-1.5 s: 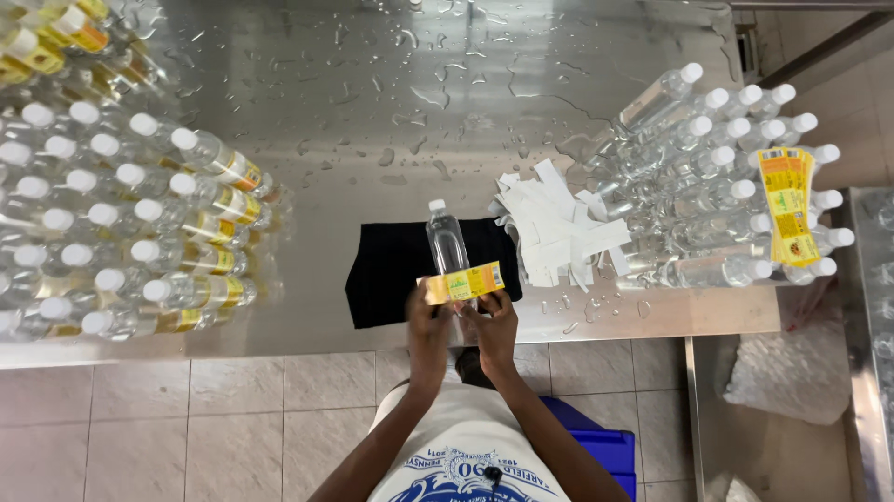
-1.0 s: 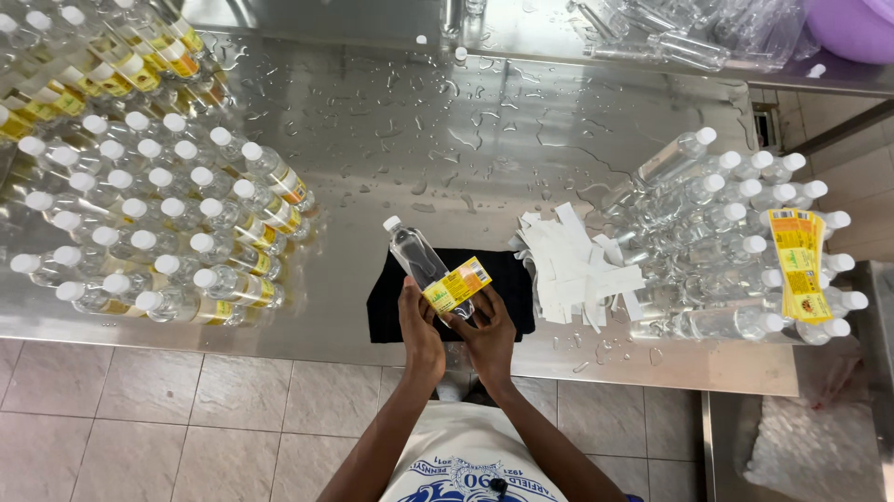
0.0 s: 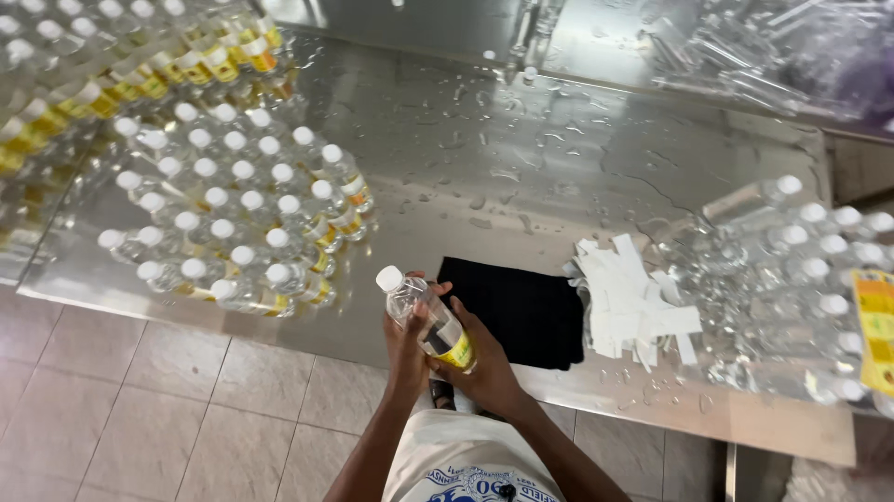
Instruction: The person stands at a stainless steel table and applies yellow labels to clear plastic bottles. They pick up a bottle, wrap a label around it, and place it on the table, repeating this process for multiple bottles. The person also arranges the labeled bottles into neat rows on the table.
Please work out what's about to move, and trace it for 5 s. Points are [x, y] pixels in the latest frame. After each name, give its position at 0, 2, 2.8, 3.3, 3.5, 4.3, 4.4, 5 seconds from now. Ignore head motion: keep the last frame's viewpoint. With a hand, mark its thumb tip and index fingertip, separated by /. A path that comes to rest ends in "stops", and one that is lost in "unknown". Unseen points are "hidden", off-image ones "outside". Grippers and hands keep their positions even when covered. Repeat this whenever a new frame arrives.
clear plastic bottle with white cap: hidden hidden [719, 248] [508, 311] [511, 316] [515, 304] stops
yellow label: hidden [855, 329] [824, 381] [632, 308] [584, 297] [525, 318] [524, 322] [531, 329]
right hand: [434, 371]/[455, 309] [874, 377]/[884, 377] [849, 449]/[839, 442] [670, 356]/[665, 348] [621, 340]/[617, 332] [530, 351]/[545, 326] [523, 343]/[541, 314] [523, 348]/[537, 321]

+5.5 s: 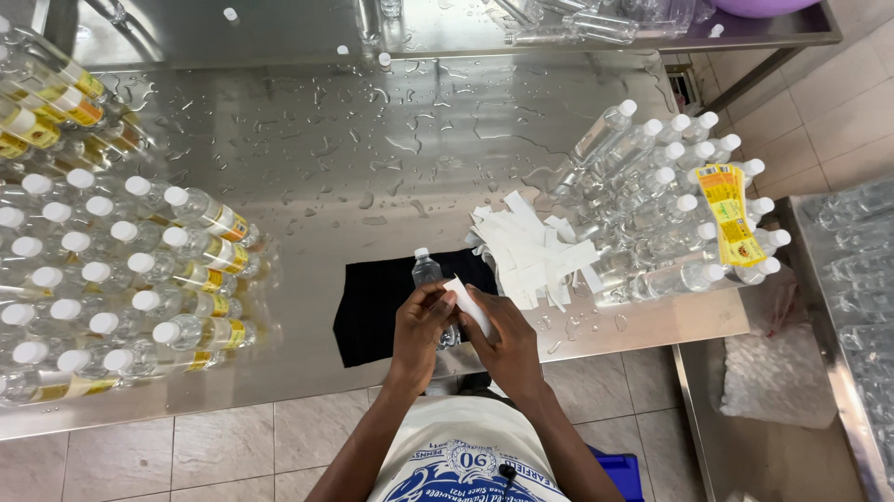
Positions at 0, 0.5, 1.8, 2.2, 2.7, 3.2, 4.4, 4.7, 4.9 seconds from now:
yellow label: [468, 305] [510, 302] [521, 289] [514, 339] [685, 308] [478, 302] [438, 318] stops
white label backing strip: hidden hidden hidden [506, 292] [519, 249] [526, 251] hidden hidden hidden
left hand: [452, 300]/[456, 296] [505, 292]/[508, 284] [516, 301]/[518, 282] [488, 291]/[496, 291] [501, 239]/[492, 241] [474, 297]/[475, 299] [432, 333]/[415, 334] stops
right hand: [467, 324]/[469, 293] [531, 286]/[522, 293] [524, 295]/[518, 291] [537, 309]/[531, 301] [692, 328]/[690, 316] [527, 357]/[508, 352] [461, 329]/[464, 337] stops

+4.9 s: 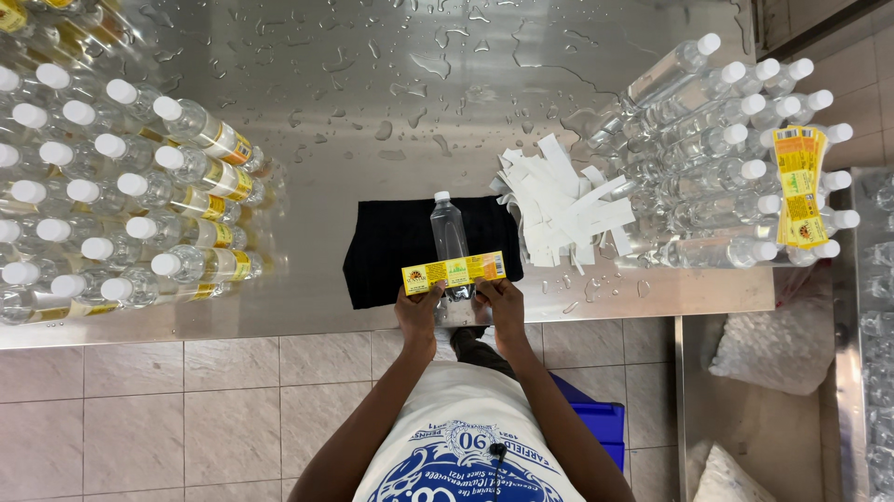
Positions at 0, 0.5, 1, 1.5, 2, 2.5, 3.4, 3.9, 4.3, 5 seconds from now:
clear plastic bottle with white cap: [450, 248] [450, 248] [438, 238] [375, 262] [349, 281] [336, 302] [217, 305] [194, 274] [206, 275] [226, 267]
yellow label: [453, 272] [453, 270] [452, 264] [426, 282] [409, 290] [377, 327] [243, 300] hidden hidden hidden
bunch of labeled bottles: [70, 229] [70, 229] [70, 229] [70, 229] [70, 229] [70, 229] [70, 229] [70, 229] [70, 229] [118, 231]
bunch of labeled bottles: [158, 155] [158, 155] [158, 155] [158, 155] [158, 155] [158, 155] [158, 155] [158, 155] [158, 155] [160, 114]
left hand: [448, 285]/[429, 287] [449, 285]/[424, 282] [448, 297]/[402, 269] [310, 268]/[360, 218] [350, 296]/[327, 226] [346, 320]/[316, 259] [255, 304]/[161, 322] [249, 279]/[152, 306] [284, 313]/[195, 350] [177, 288]/[47, 320]
right hand: [476, 285]/[478, 293] [462, 286]/[477, 287] [451, 291]/[475, 277] [418, 334]/[448, 274] [413, 361]/[423, 301] [375, 371]/[348, 299] [425, 286]/[421, 273] [445, 289]/[442, 273] [388, 324]/[378, 258] [238, 294]/[242, 224]

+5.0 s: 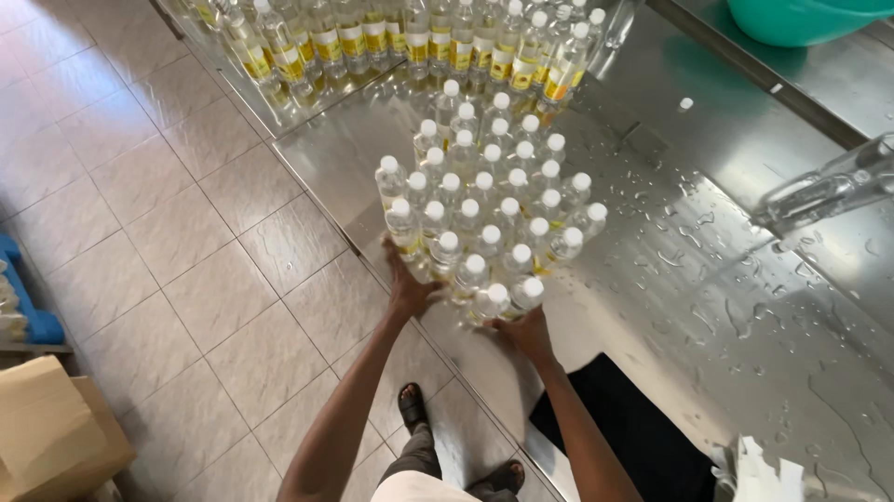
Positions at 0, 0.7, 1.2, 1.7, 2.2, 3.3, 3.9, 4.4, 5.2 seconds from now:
clear plastic bottle with white cap: [487, 305] [474, 321] [451, 304] [422, 249] [385, 198] [362, 169] hidden hidden hidden
bunch of labeled bottles: [454, 223] [462, 248] [457, 239] [415, 188] [391, 148] [370, 126] [366, 121] [372, 129] [376, 134]
bunch of labeled bottles: [538, 188] [567, 245] [586, 280] stops
left hand: [452, 288]/[381, 235] [457, 313]/[385, 255] [443, 302]/[363, 266] [408, 237]/[331, 207] [380, 186]/[306, 161] [391, 181]/[319, 155] [362, 176]/[292, 151] [364, 196]/[308, 144] [447, 310]/[407, 259]
right hand: [477, 329]/[519, 289] [468, 343]/[527, 311] [431, 327]/[498, 284] [415, 268]/[472, 227] [389, 217]/[442, 185] [392, 182]/[453, 162] [396, 187]/[448, 167] [370, 194]/[424, 176] [500, 376]/[513, 367]

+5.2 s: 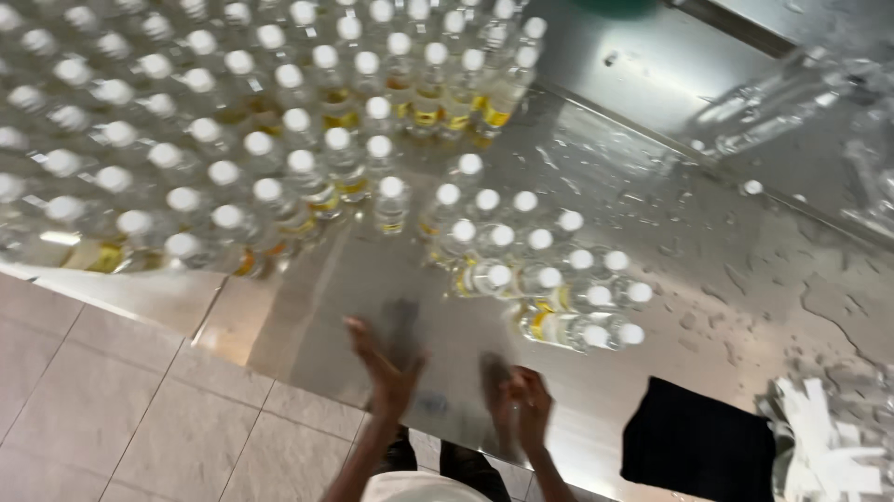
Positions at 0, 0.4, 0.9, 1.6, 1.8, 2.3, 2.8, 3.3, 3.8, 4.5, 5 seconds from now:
bunch of labeled bottles: [531, 265] [521, 267] [499, 240] [461, 189] [449, 178] [421, 182] [361, 219] [304, 244] [320, 234] [347, 225] [337, 247]
left hand: [424, 360]/[357, 331] [576, 365]/[512, 323] [533, 309]/[465, 297] [503, 257]/[429, 246] [492, 245]/[418, 238] [464, 263]/[376, 252] [379, 296]/[285, 275] [320, 306]/[267, 292] [363, 350]/[313, 351] [391, 302]/[371, 279] [401, 320]/[317, 326]
right hand: [501, 388]/[510, 375] [577, 357]/[608, 301] [539, 323]/[545, 281] [509, 250]/[516, 204] [500, 243]/[503, 193] [475, 246]/[473, 195] [387, 302]/[405, 216] [328, 316]/[361, 222] [545, 178]/[545, 176] [499, 150]/[483, 151] [438, 199]/[440, 190]

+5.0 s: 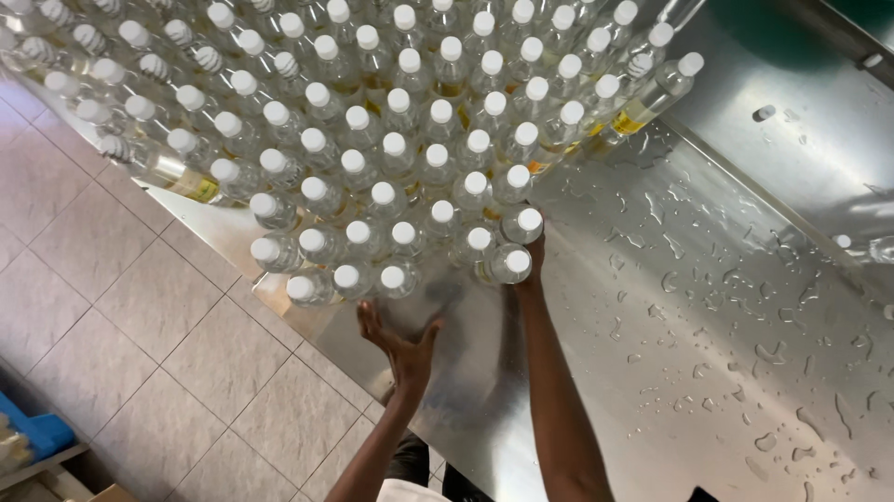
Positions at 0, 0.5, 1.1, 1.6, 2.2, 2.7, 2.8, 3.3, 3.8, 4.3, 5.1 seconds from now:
bunch of labeled bottles: [405, 234] [392, 245] [388, 249] [384, 250] [390, 244] [396, 244] [394, 241] [396, 237] [398, 240] [387, 259] [372, 290]
left hand: [445, 328]/[363, 308] [407, 301]/[306, 303] [390, 299]/[282, 308] [344, 281]/[259, 284] [307, 267]/[258, 251] [277, 255]/[242, 226] [269, 246]/[231, 221] [259, 237]/[201, 204] [256, 231]/[183, 190] [330, 301]/[273, 274] [379, 334]/[304, 302]
right hand: [521, 215]/[525, 206] [481, 232]/[492, 215] [440, 257]/[438, 240] [418, 242]/[410, 232] [465, 250]/[457, 243] [455, 260]/[447, 253] [456, 261]/[448, 254] [458, 261]/[449, 256] [452, 268]/[443, 265] [429, 267]/[421, 265] [334, 243]/[327, 245]

